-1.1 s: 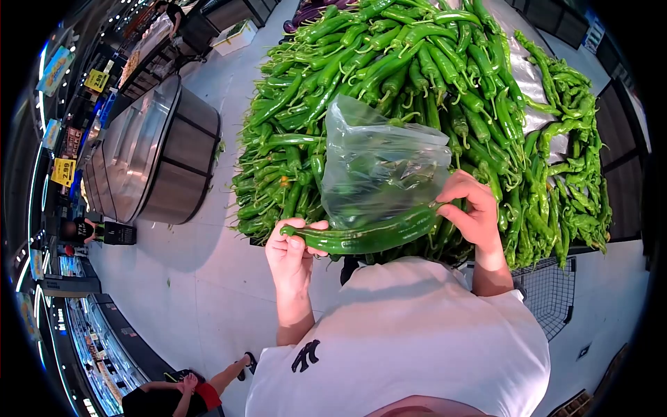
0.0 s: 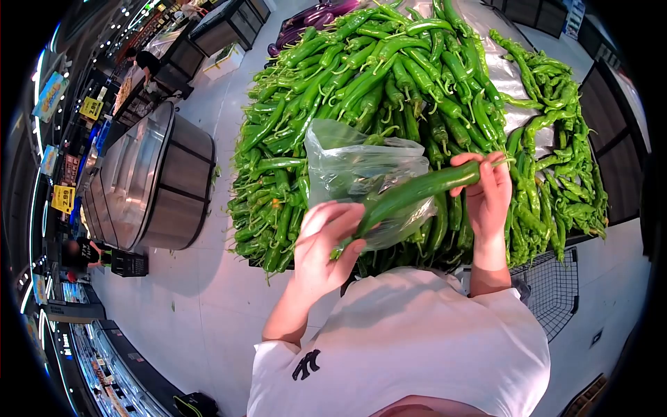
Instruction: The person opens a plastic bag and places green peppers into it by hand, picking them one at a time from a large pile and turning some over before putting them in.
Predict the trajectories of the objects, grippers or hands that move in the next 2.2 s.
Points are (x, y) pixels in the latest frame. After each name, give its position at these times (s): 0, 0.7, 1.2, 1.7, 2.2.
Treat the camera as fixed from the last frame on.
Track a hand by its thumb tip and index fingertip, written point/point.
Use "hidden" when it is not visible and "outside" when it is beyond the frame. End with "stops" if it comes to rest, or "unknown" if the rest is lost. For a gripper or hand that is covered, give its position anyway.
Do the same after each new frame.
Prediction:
long green pepper: (415, 191) (347, 189) hidden hidden hidden
clear plastic bag of peppers: (363, 177) (363, 199) (372, 198) (385, 195) (372, 180)
left hand: (349, 229)/(354, 208) (314, 151)/(313, 150) (310, 159)/(312, 157) (350, 208)/(351, 193) (385, 255)/(390, 248)
right hand: (488, 162)/(483, 161) (366, 142)/(368, 142) (369, 160)/(377, 147) (451, 131)/(458, 121) (489, 141)/(497, 130)

